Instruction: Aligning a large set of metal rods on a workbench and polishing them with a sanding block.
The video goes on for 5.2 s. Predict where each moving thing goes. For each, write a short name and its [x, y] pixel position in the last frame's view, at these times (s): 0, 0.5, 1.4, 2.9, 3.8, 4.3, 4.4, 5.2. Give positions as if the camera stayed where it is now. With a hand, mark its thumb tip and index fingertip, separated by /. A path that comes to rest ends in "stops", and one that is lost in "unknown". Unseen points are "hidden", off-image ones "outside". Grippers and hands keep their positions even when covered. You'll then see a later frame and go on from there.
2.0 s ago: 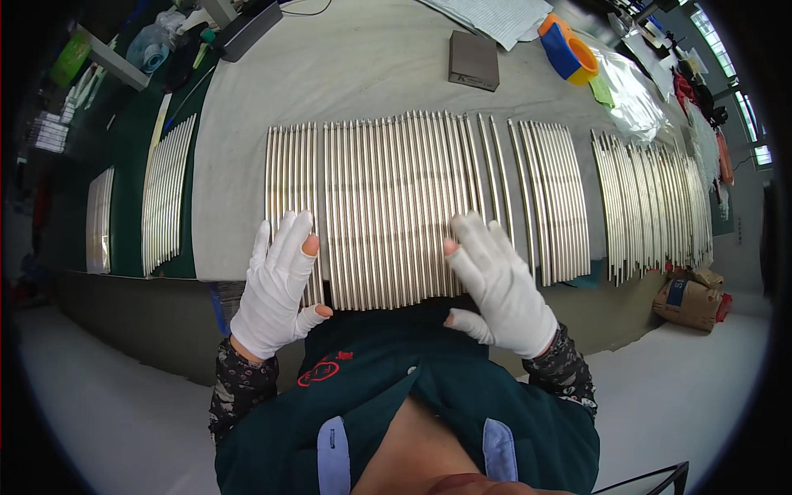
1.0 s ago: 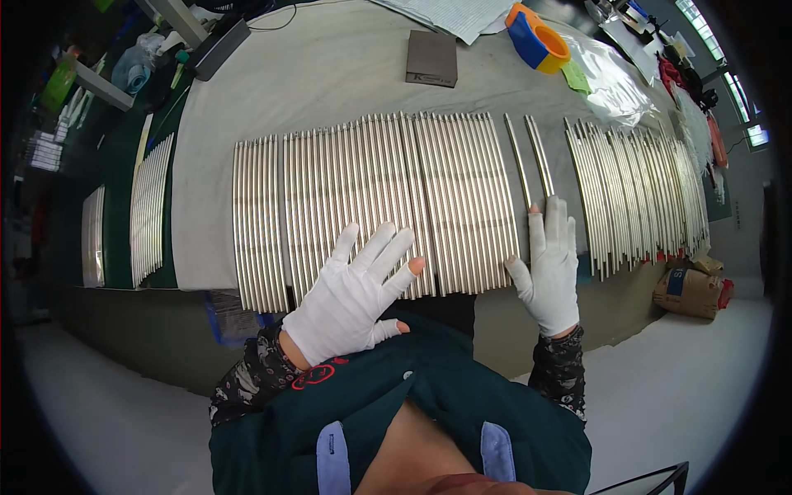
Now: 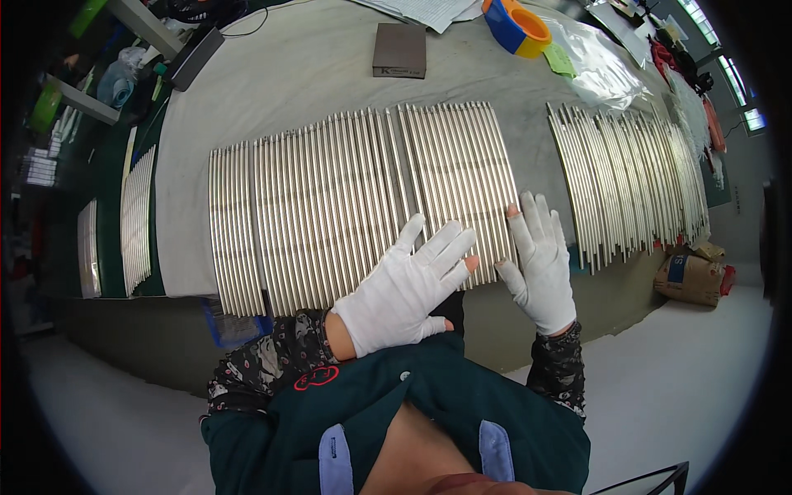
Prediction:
large bunch of metal rods: [306, 210] [306, 210] [306, 210] [306, 218] [304, 221] [322, 212] [320, 213] [301, 219]
smaller bunch of metal rods: [460, 193] [464, 193] [467, 192] [469, 189] [477, 186] [481, 181] [482, 177] [455, 189]
left hand: [447, 328]/[469, 262] [450, 326]/[473, 262] [451, 325]/[475, 262] [416, 331]/[440, 266] [303, 301]/[293, 205] [306, 251]/[298, 178] [308, 255]/[309, 175] [293, 247]/[298, 181]
right hand: [495, 263]/[514, 205] [499, 261]/[519, 205] [503, 258]/[525, 206] [515, 245]/[531, 201] [524, 240]/[536, 199] [527, 236]/[537, 197] [525, 235]/[540, 192] [340, 289]/[334, 217]

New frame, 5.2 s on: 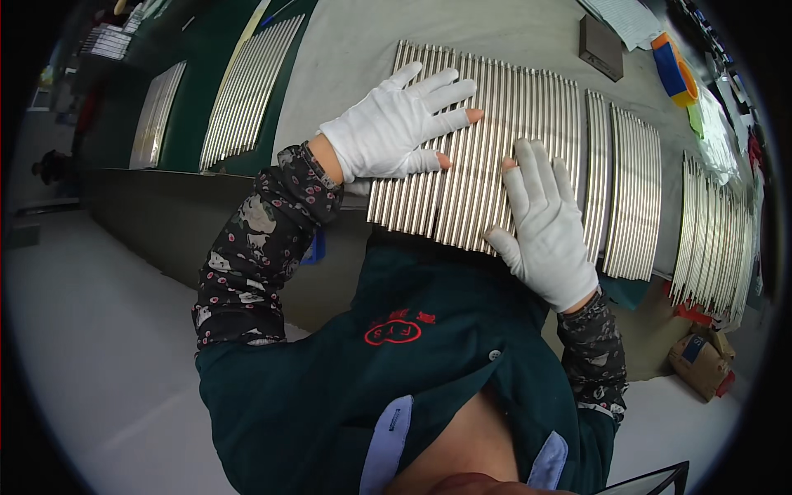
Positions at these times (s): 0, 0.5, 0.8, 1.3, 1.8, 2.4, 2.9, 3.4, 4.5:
dark brown sanding block: [601, 47] [601, 47] [601, 47] [601, 47] [601, 47] [601, 47] [601, 47] [601, 49] [564, 84]
large bunch of metal rods: [465, 148] [466, 146] [473, 148] [474, 150] [481, 149] [484, 147] [493, 153] stops
single metal rod: hidden hidden hidden hidden hidden [451, 152] [525, 145] [481, 37] [479, 40]
left hand: [453, 174]/[476, 111] [455, 167]/[478, 108] [470, 169]/[490, 110] [469, 169]/[493, 113] [467, 160]/[495, 109] [478, 156]/[495, 102] [548, 210]/[550, 188] [526, 69]/[524, 64] [532, 77]/[525, 70]
right hand: [487, 234]/[514, 161] [492, 235]/[514, 161] [500, 233]/[524, 162] [485, 248]/[504, 183] [439, 251]/[442, 243] [442, 250]/[434, 241] [574, 220]/[589, 225] [597, 66]/[620, 51] [571, 124]/[558, 76]

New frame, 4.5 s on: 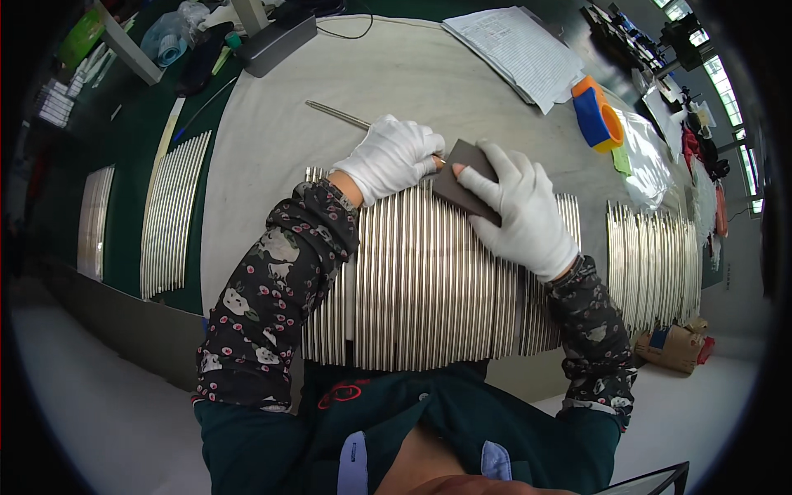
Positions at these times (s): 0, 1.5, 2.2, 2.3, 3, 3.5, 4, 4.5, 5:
dark brown sanding block: [469, 181] [539, 152] stops
large bunch of metal rods: [398, 272] [398, 272] [393, 270] [391, 265] [372, 264] [372, 256] [380, 291] [381, 297] [388, 295]
single metal rod: [384, 134] [403, 137] hidden hidden hidden hidden hidden hidden hidden
left hand: [439, 166]/[432, 158] [425, 166]/[423, 164] [356, 340]/[364, 310] [364, 377]/[381, 300] [343, 242]/[347, 172] [356, 197]/[356, 150] [360, 240]/[350, 187] [275, 348]/[313, 299] [392, 342]/[447, 361]
right hand: [479, 217]/[462, 171] [558, 205]/[577, 158] [463, 344]/[464, 298] [423, 360]/[422, 298] [397, 257]/[415, 185] [365, 212]/[393, 152] [365, 255]/[392, 191] [484, 370]/[473, 381] [400, 378]/[384, 366]

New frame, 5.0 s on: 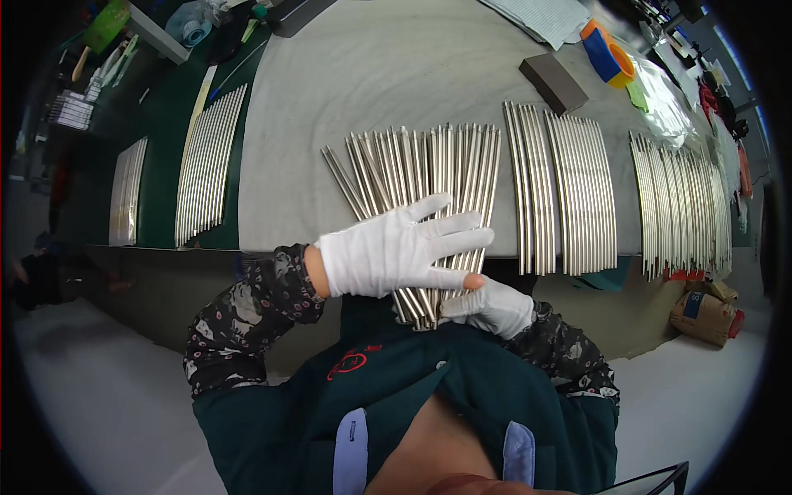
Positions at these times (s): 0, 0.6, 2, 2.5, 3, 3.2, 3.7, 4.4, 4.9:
large bunch of metal rods: [423, 217] [474, 79] [432, 205] [409, 166] [396, 173] [394, 174] [387, 152] stops
smaller bunch of metal rods: [564, 189] [564, 189] [564, 189] [564, 189] [564, 189] [564, 189] [565, 191] [567, 195] [640, 224]
left hand: [430, 266]/[486, 279] [499, 141]/[497, 13] [454, 159]/[447, 149] [427, 126]/[396, 82] [359, 185]/[342, 134] [368, 197]/[354, 135] [514, 230]/[566, 203] [523, 260]/[571, 230] [649, 253]/[673, 239]
right hand: [439, 309]/[422, 299] [550, 36]/[463, 112] [408, 268]/[412, 239] [391, 203]/[413, 198] [479, 183]/[503, 191] [481, 193]/[498, 194] [607, 242]/[616, 237] [567, 273]/[534, 274] [706, 292]/[645, 255]

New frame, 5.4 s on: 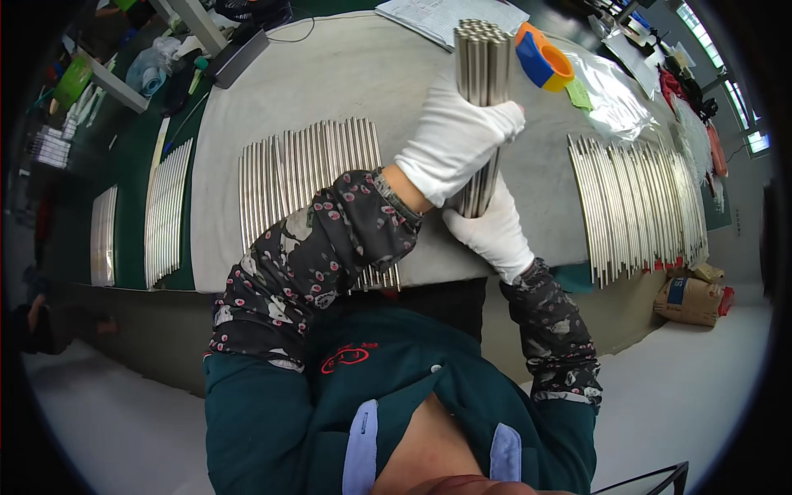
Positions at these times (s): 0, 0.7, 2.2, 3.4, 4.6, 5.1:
smaller bunch of metal rods: [478, 121] [391, 205] [445, 196] [451, 223] [449, 214] [446, 209]
left hand: [521, 108]/[511, 95] [433, 257]/[442, 210] [425, 260]/[451, 204] [440, 142]/[461, 99] [426, 153]/[444, 103] [427, 181]/[453, 136]
right hand: [446, 210]/[465, 171] [452, 246]/[470, 229] [463, 260]/[465, 197] [509, 232]/[495, 215] [513, 220]/[502, 201] [511, 217]/[503, 197]

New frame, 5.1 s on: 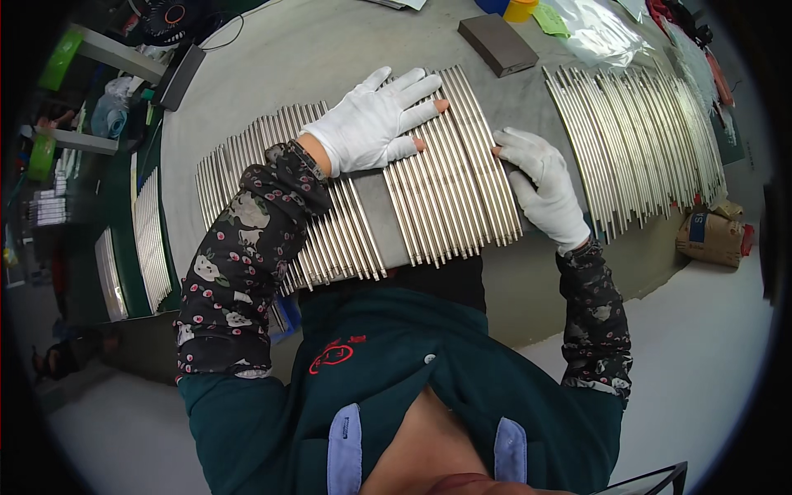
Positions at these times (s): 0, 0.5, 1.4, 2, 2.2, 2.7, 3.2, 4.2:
dark brown sanding block: [497, 45] [497, 45] [497, 45] [497, 45] [494, 45] [572, 195] [518, 270] [476, 275]
smaller bunch of metal rods: [448, 167] [445, 154] [453, 129] [441, 176] [445, 172] [436, 173] stops
left hand: [425, 147]/[443, 99] [477, 259]/[492, 176] [513, 231]/[531, 189] [460, 172]/[481, 126] [476, 170]/[495, 127] [475, 160]/[488, 122] stops
right hand: [515, 170]/[503, 151] [523, 171]/[510, 152] [532, 149]/[526, 122] [509, 102]/[521, 67] [477, 61]/[511, 22] [551, 216]/[594, 169] [504, 289]/[535, 240] [467, 301]/[484, 250]

